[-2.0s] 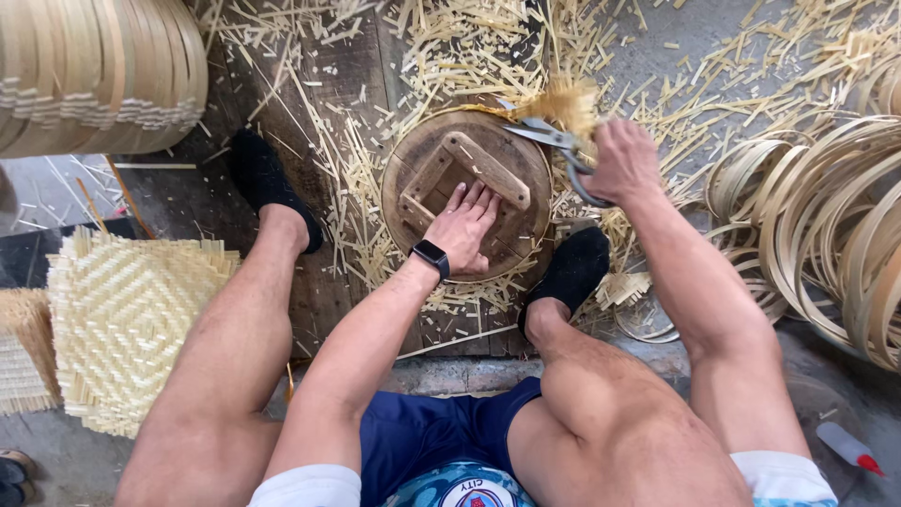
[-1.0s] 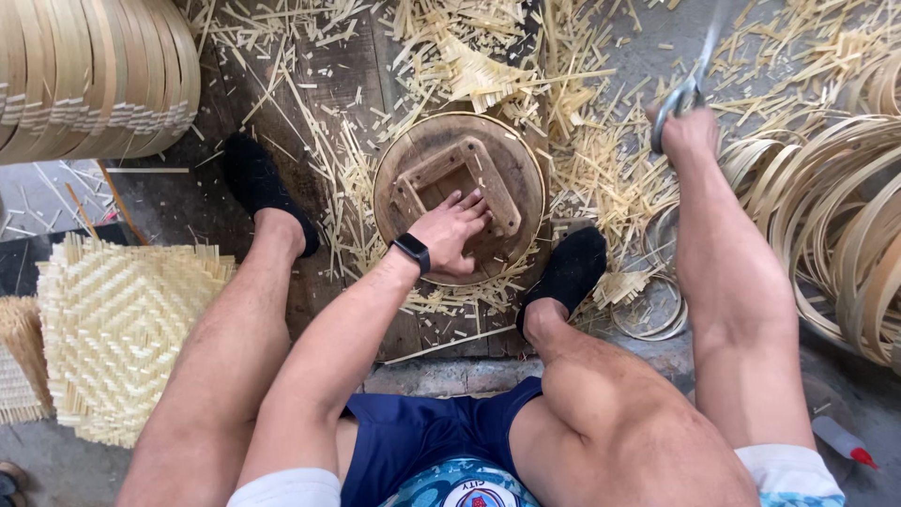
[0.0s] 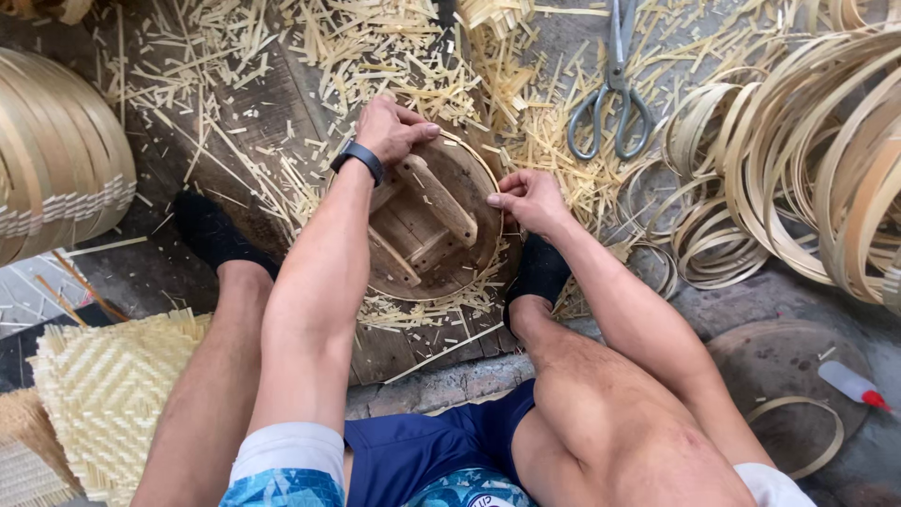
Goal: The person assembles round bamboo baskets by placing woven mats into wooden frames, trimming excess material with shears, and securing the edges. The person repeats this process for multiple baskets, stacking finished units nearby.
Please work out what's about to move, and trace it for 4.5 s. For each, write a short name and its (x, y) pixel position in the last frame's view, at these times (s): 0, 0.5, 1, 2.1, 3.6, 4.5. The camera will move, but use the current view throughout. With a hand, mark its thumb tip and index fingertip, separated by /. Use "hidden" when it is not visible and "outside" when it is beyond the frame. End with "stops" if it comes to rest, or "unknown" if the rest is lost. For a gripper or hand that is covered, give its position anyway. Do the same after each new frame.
round wooden stool mold: (425, 215) (409, 216) (415, 200) (411, 181) (415, 184) (403, 172)
round woven bamboo basket: (425, 215) (409, 216) (414, 201) (410, 182) (414, 185) (353, 172)
left hand: (436, 132)/(425, 124) (338, 145)/(333, 169) (329, 203)/(326, 204) (376, 259)/(373, 257) (382, 259)/(381, 258) (346, 280)/(317, 249)
right hand: (492, 199)/(500, 193) (485, 220)/(501, 217) (490, 191)/(498, 179) (494, 216)/(515, 221) (508, 197)/(520, 203) (393, 218)/(396, 178)

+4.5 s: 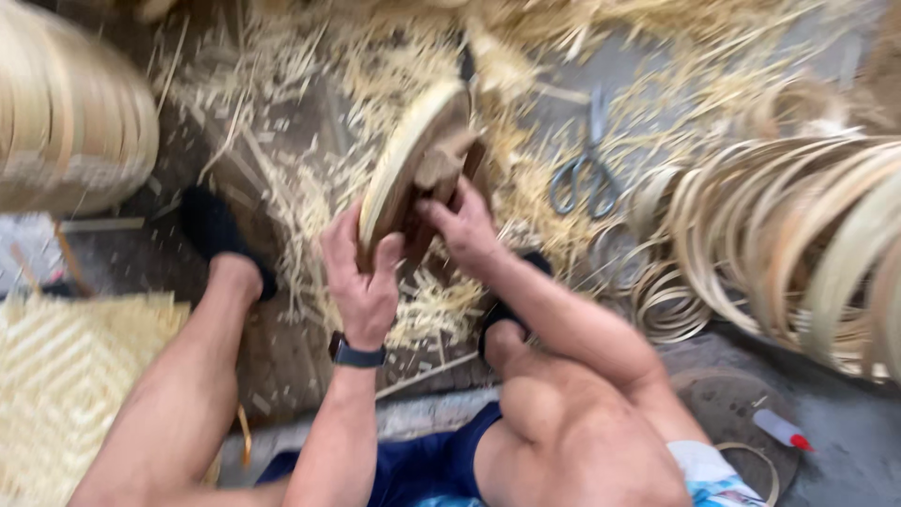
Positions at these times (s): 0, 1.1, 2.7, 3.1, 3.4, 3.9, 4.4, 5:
round wooden stool mold: (439, 172) hidden (386, 213) stops
round woven bamboo basket: (403, 162) (397, 202) hidden hidden hidden hidden hidden hidden
woven bamboo mat: (70, 387) (70, 387) (70, 387) (70, 387) (70, 387) (70, 387) (70, 387) (113, 442)
left hand: (387, 241)/(361, 218) (298, 173)/(298, 174) outside outside outside unknown
right hand: (424, 209)/(426, 182) (512, 271)/(505, 261) (517, 254)/(510, 249) (518, 251)/(513, 247) (517, 246)/(510, 242) stops

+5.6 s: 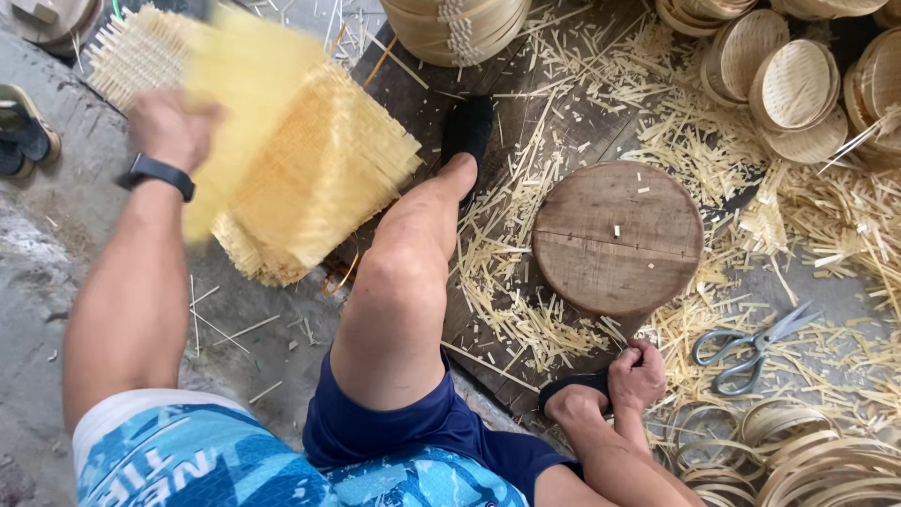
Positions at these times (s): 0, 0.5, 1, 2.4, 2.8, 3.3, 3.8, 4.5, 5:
woven bamboo mat: (251, 106) (748, 208) (617, 242) (602, 249) (612, 251) stops
thin bamboo hoop: hidden hidden hidden hidden outside outside (892, 461) (772, 263) (700, 288)
left hand: (231, 100)/(216, 97) (672, 115)/(620, 115) (537, 211)/(526, 203) (532, 221)/(518, 210) (551, 199)/(542, 157) (581, 180)/(572, 136) (807, 248)/(784, 276) (621, 188)/(646, 216) (607, 173)/(614, 207)
right hand: (636, 356)/(632, 347) (748, 357)/(745, 304) (649, 302)/(662, 305) (798, 416)/(857, 421) outside outside outside outside/(868, 372) (880, 343)/(822, 348)

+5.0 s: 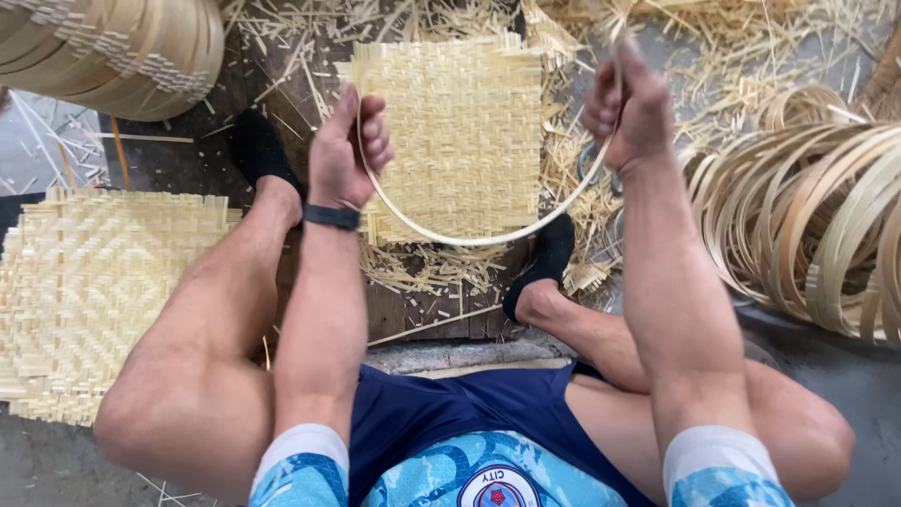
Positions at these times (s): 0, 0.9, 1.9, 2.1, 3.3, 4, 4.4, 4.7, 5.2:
woven bamboo mat: (450, 138) (450, 138) (450, 138) (450, 138) (450, 116) (446, 117) (448, 130) (445, 138) (459, 145)
thin bamboo hoop: (489, 113) (447, 95) (439, 118) (442, 121) (451, 122) (446, 124) (448, 136) (445, 142) (458, 148)
left hand: (342, 86)/(376, 108) (312, 89)/(339, 89) (358, 124)/(353, 120) (361, 134)/(356, 132) (440, 40)/(437, 36) (431, 37)/(436, 36) (437, 47)/(433, 70) (440, 47)/(432, 64) (382, 56)/(368, 46)
right hand: (627, 39)/(600, 79) (561, 77)/(551, 64) (515, 109)/(517, 98) (517, 110)/(520, 98) (409, 204)/(409, 145) (445, 99)/(431, 71) (464, 57)/(464, 73) (499, 64)/(494, 99) (394, 57)/(416, 78)

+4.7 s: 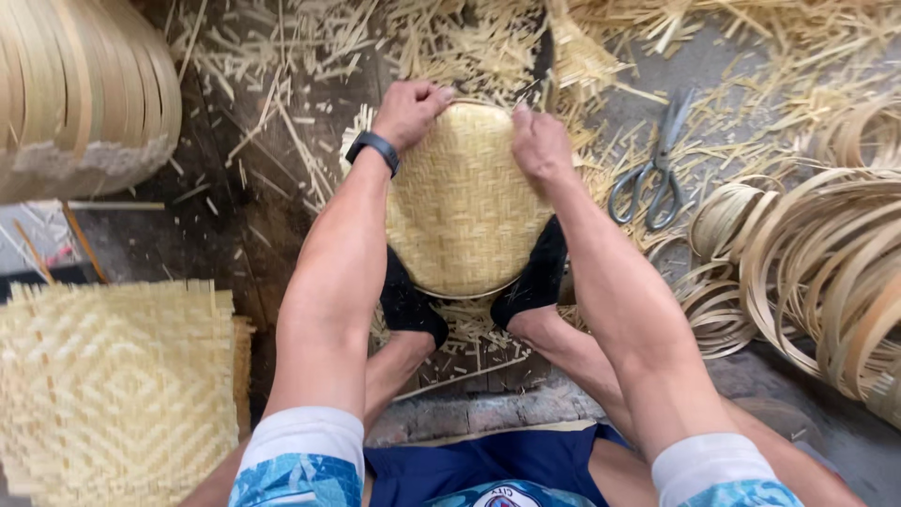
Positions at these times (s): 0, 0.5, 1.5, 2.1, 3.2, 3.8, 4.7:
large metal shears: (660, 161) (660, 161) (660, 161) (660, 161) (660, 161) (660, 161) (563, 242)
round wooden stool mold: hidden hidden hidden hidden (469, 235) (461, 243) (450, 224)
woven bamboo mat: (462, 197) (478, 224) (461, 223) (471, 222) (399, 179) (401, 167) (512, 149)
thin bamboo hoop: (462, 197) (477, 223) (458, 230) (467, 225) (469, 236) (461, 243) (450, 224)
left hand: (448, 94)/(439, 109) (374, 145)/(356, 125) (375, 222)/(344, 214) (359, 200)/(382, 200) (448, 262)/(411, 222) (491, 228)/(423, 211) (498, 257)/(494, 203)
right hand: (525, 112)/(520, 149) (390, 143)/(421, 152) (619, 329)/(650, 304) (568, 196)/(563, 207) (483, 238)/(477, 193) (604, 197)/(614, 187) (563, 266)/(586, 260)

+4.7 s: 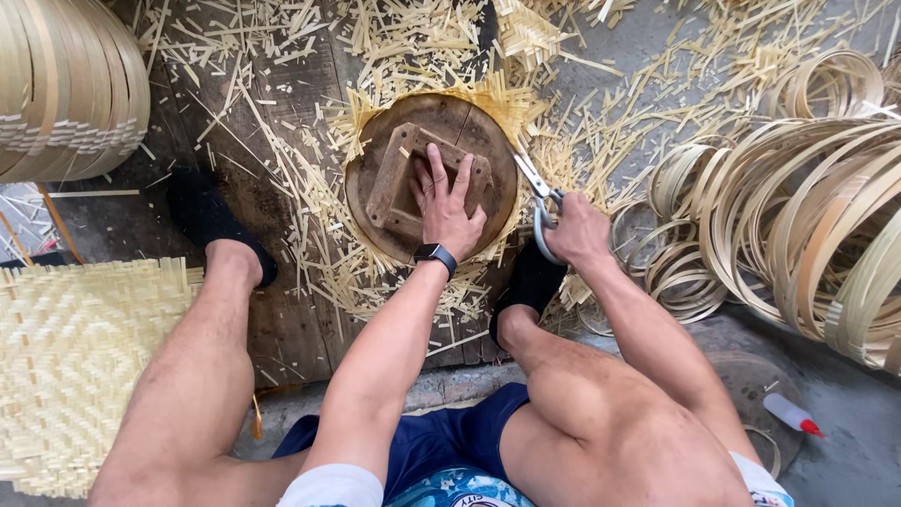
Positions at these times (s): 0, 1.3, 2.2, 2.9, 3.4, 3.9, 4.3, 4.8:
large metal shears: (542, 193) (544, 150) (548, 146) (508, 141) (508, 139) (524, 135) (626, 183) (628, 155)
round wooden stool mold: (431, 177) (436, 189) (435, 192) (430, 196) (426, 194) (417, 193) (427, 203) (430, 195)
woven bamboo mat: (486, 101) (447, 98) (427, 111) (405, 114) (338, 179) (346, 137) (482, 149) (483, 151)
thin bamboo hoop: (431, 177) (436, 189) (435, 192) (430, 196) (426, 194) (417, 193) (427, 203) (430, 195)
left hand: (480, 210)/(470, 153) (443, 249)/(489, 210) (464, 249)/(460, 188) (492, 204)/(430, 150) (475, 230)/(447, 155) (451, 254)/(466, 186) (425, 110)/(403, 121) (423, 98)/(416, 105)
right hand: (545, 219)/(567, 213) (554, 167)/(578, 152) (551, 165)/(572, 154) (535, 170)/(550, 145) (532, 162)/(548, 147) (544, 153)/(560, 153) (601, 191)/(610, 211) (614, 155)/(627, 160)

